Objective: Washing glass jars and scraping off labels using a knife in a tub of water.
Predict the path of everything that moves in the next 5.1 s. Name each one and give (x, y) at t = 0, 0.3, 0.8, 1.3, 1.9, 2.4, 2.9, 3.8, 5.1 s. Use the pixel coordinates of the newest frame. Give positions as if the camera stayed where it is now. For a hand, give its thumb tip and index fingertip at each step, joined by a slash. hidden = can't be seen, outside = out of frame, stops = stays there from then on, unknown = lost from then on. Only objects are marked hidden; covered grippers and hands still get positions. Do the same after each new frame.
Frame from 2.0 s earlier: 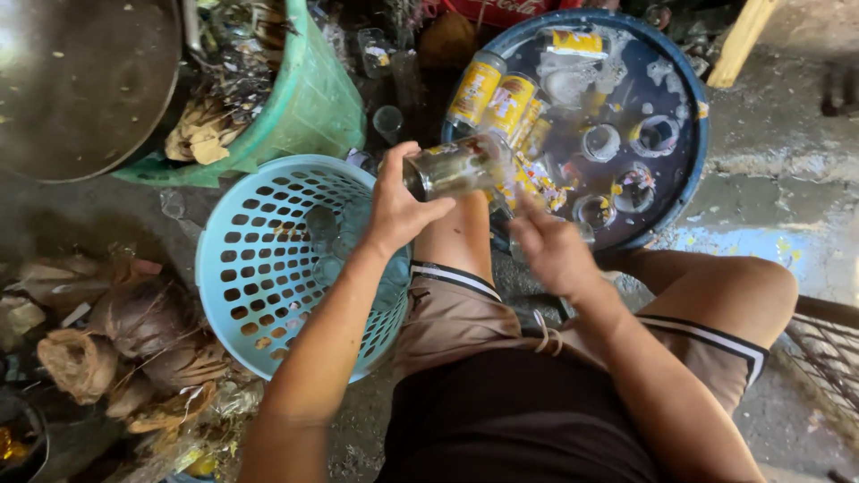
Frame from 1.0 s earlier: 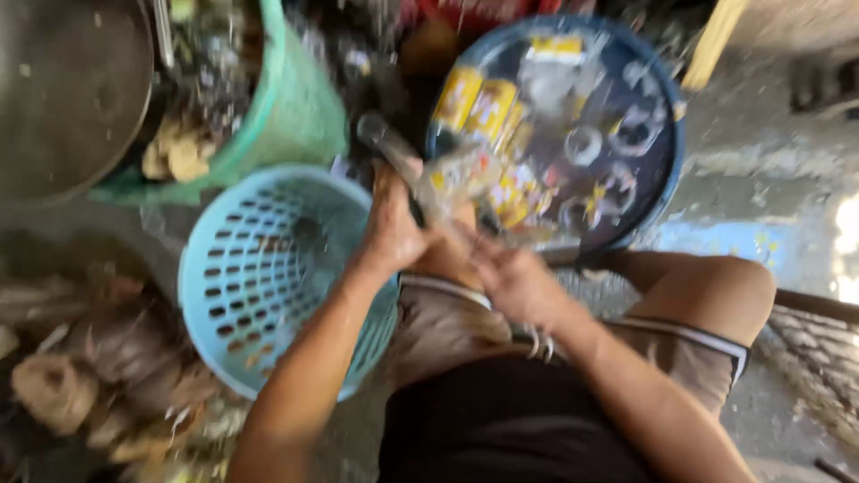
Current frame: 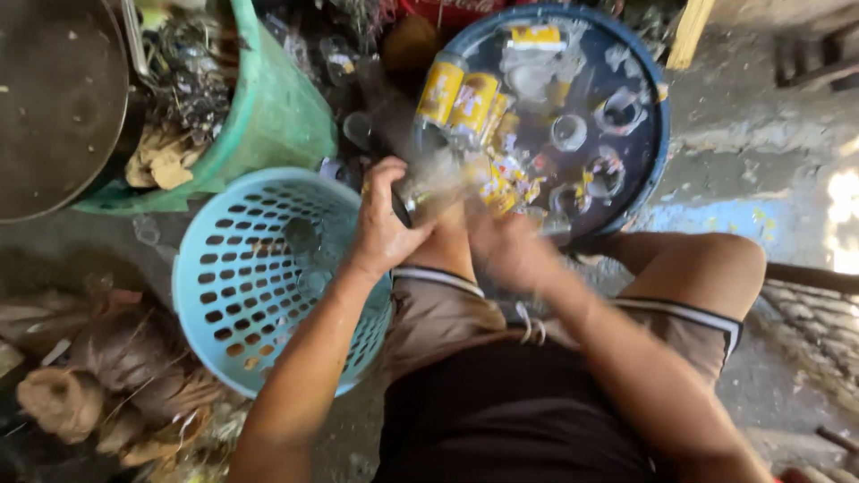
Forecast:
kitchen knife: (436, 174) (450, 176) (462, 177) (500, 180) (487, 176) (450, 189) (470, 176) (450, 166) (573, 173)
clear glass jar: (440, 185) (436, 170) (435, 173) (413, 158) (422, 172) (423, 173) (423, 178) (444, 176) (536, 130)
left hand: (432, 221)/(405, 172) (428, 202)/(404, 158) (430, 204)/(406, 159) (395, 177)/(367, 153) (422, 203)/(378, 157) (410, 217)/(380, 165) (408, 217)/(387, 167) (414, 210)/(415, 175) (514, 140)/(542, 110)
right hand: (488, 249)/(476, 236) (466, 225)/(465, 209) (462, 221)/(461, 211) (494, 210)/(493, 183) (505, 215)/(492, 225) (473, 248)/(460, 231) (481, 219)/(477, 186) (472, 216)/(466, 213) (572, 184)/(568, 190)

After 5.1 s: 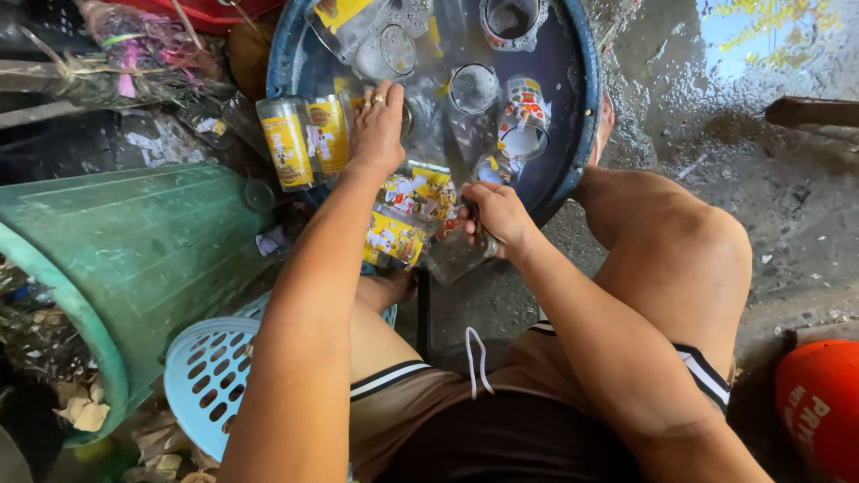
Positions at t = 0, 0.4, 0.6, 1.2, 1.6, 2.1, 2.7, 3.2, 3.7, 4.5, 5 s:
kitchen knife: (460, 172) (446, 151) (458, 160) (326, 291) (310, 288) (282, 322) (267, 334) (274, 295) (292, 293) (286, 280) (309, 248)
clear glass jar: (409, 118) (411, 121) (367, 171) (260, 337) (267, 332) (281, 326) (287, 317) (285, 325) (267, 326) (266, 316) (283, 286)
left hand: (392, 142)/(400, 94) (386, 142)/(394, 99) (343, 209)/(323, 151) (277, 371)/(216, 359) (278, 364)/(225, 357) (282, 355)/(241, 352) (301, 354)/(265, 355) (289, 354)/(255, 361) (285, 359)/(218, 331) (284, 350)/(216, 320) (296, 328)/(231, 291)
right hand: (465, 186)/(464, 196) (455, 182)/(447, 183) (455, 195)/(456, 169) (364, 337)/(351, 300) (353, 333)/(341, 293) (333, 355)/(323, 318) (320, 365)/(314, 326) (333, 340)/(346, 312) (340, 341)/(325, 301) (344, 325)/(337, 292) (340, 296)/(329, 259)

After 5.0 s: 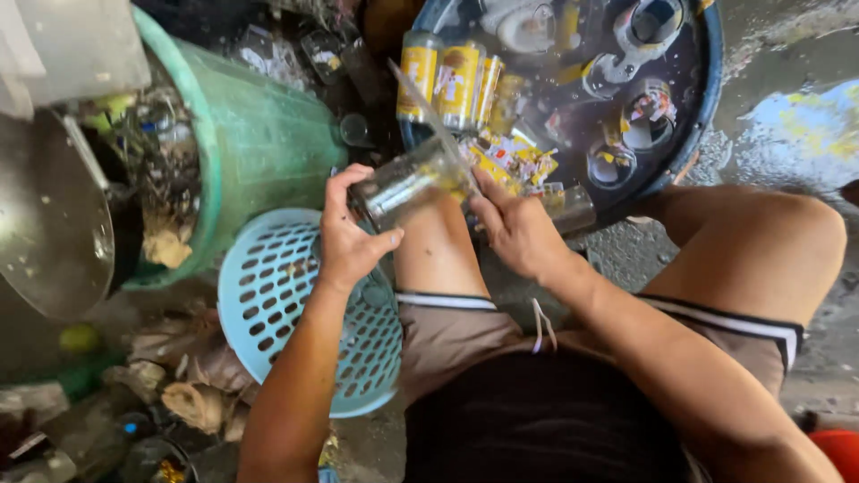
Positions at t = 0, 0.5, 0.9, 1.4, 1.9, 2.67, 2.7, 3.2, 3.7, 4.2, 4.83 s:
kitchen knife: (454, 150) (575, 176) (554, 146) (436, 192) (403, 210) (403, 248) (396, 255) (400, 249) (407, 198) (449, 200) (591, 150)
clear glass jar: (407, 185) (535, 96) (529, 97) (411, 182) (378, 220) (384, 211) (385, 211) (375, 227) (376, 230) (408, 228) (545, 107)
left hand: (401, 228)/(364, 173) (505, 113)/(528, 76) (499, 113)/(514, 71) (404, 223)/(372, 164) (381, 262)/(332, 219) (382, 252)/(334, 210) (382, 254)/(334, 210) (374, 270)/(329, 229) (374, 270)/(333, 236) (391, 267)/(394, 254) (515, 121)/(538, 85)
right hand: (468, 199)/(461, 170) (581, 169)/(569, 183) (560, 170)/(557, 198) (474, 255)/(469, 226) (442, 277)/(441, 252) (437, 289)/(429, 254) (429, 301)/(420, 267) (439, 296)/(426, 259) (446, 264)/(436, 230) (469, 247)/(464, 219) (578, 163)/(571, 172)

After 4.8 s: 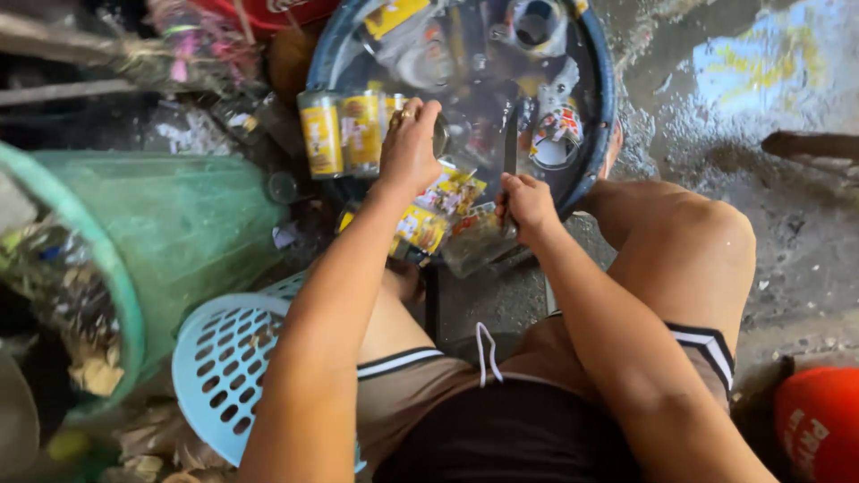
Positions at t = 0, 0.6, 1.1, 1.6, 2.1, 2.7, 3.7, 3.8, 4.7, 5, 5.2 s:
kitchen knife: (510, 161) (489, 173) (487, 190) (486, 210) (497, 209) (493, 218) (500, 211) (501, 210) (618, 100) (629, 26) (644, 9)
clear glass jar: (450, 134) (446, 127) (324, 206) (234, 449) (316, 395) (318, 397) (343, 379) (344, 375) (363, 379) stops
left hand: (425, 153)/(436, 115) (432, 147)/(426, 102) (341, 202)/(281, 160) (283, 422)/(233, 416) (346, 386)/(323, 377) (347, 389)/(322, 382) (375, 372)/(346, 366) (374, 363)/(347, 366) (298, 344)/(266, 348) (444, 177)/(419, 155) (507, 120)/(482, 104)
right hand: (501, 176)/(496, 185) (489, 201)/(481, 200) (516, 220)/(508, 205) (509, 242)/(517, 255) (520, 246)/(529, 254) (513, 250)/(516, 257) (517, 243)/(520, 253) (516, 241)/(523, 252) (604, 109)/(609, 88) (604, 41)/(626, 17) (619, 37)/(649, 3)

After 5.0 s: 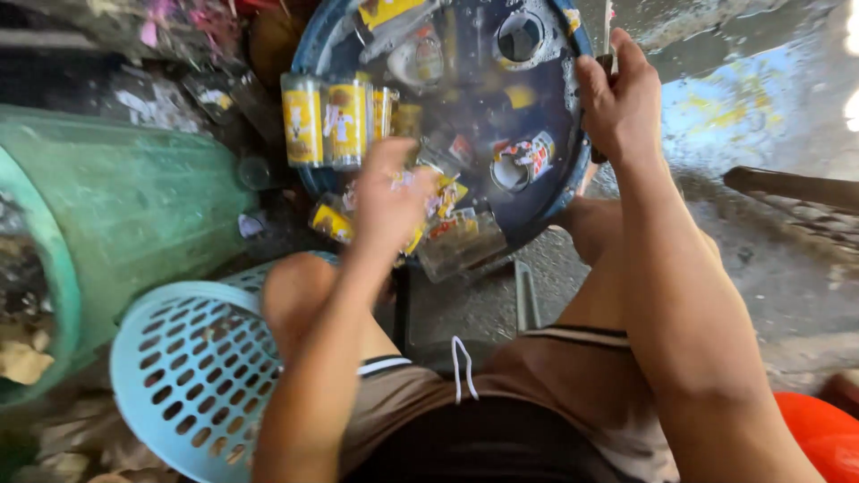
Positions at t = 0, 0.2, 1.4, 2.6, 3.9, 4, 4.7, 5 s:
kitchen knife: (607, 47) (621, 32) (604, 33) (598, 48) hidden hidden (506, 196) (508, 203)
clear glass jar: (419, 59) (419, 59) (440, 64) (450, 123) (210, 299) (186, 359) (268, 410) (277, 398)
left hand: (415, 177)/(391, 152) (483, 128)/(460, 108) (434, 94)/(432, 39) (426, 98)/(454, 101) (180, 305)/(210, 286) (151, 369)/(180, 339) (287, 408)/(278, 402) (291, 402)/(281, 390)
right hand: (582, 58)/(604, 38) (596, 56)/(626, 27) (583, 73)/(620, 31) (581, 77)/(603, 48) (443, 214)/(468, 240) (472, 249)/(493, 279) (531, 236)/(537, 249) (528, 240)/(542, 250)

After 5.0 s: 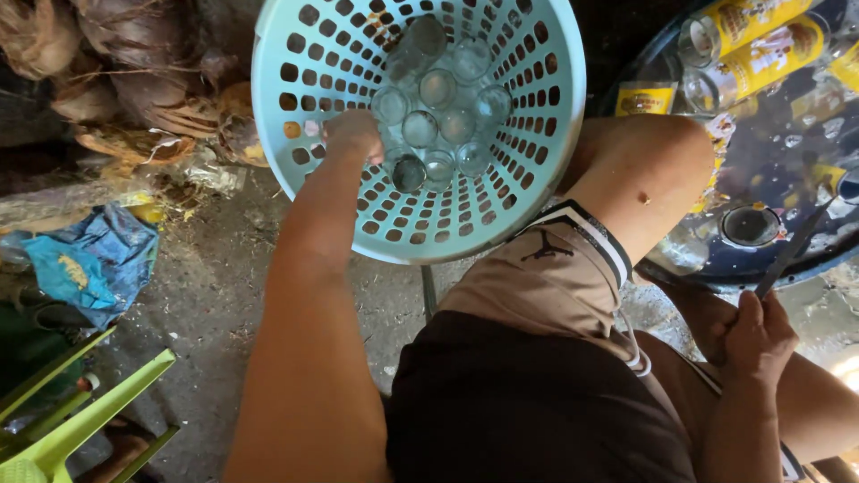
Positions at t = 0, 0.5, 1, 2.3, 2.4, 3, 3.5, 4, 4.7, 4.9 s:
kitchen knife: (782, 262) (783, 263) hidden outside outside outside outside outside outside (825, 221)
glass jar with yellow label: (846, 67) (846, 67) (846, 67) (846, 67) (846, 67) (846, 67) (825, 95) (846, 112) outside (812, 99)
glass jar with red and white label: (750, 225) (750, 225) hidden (827, 244) (813, 245) (830, 256) outside outside hidden hidden
left hand: (372, 162)/(364, 140) (389, 180)/(369, 133) (400, 187)/(385, 152) (729, 234)/(760, 212) (717, 215)/(748, 207) (716, 242)/(762, 219) (807, 152)/outside (825, 137)/outside outside (839, 98)/(843, 10)
right hand: (755, 296)/(742, 309) (748, 297)/(729, 312) (757, 293)/(768, 281) outside outside outside outside outside (848, 271)/(830, 245) (796, 240)/(764, 246)

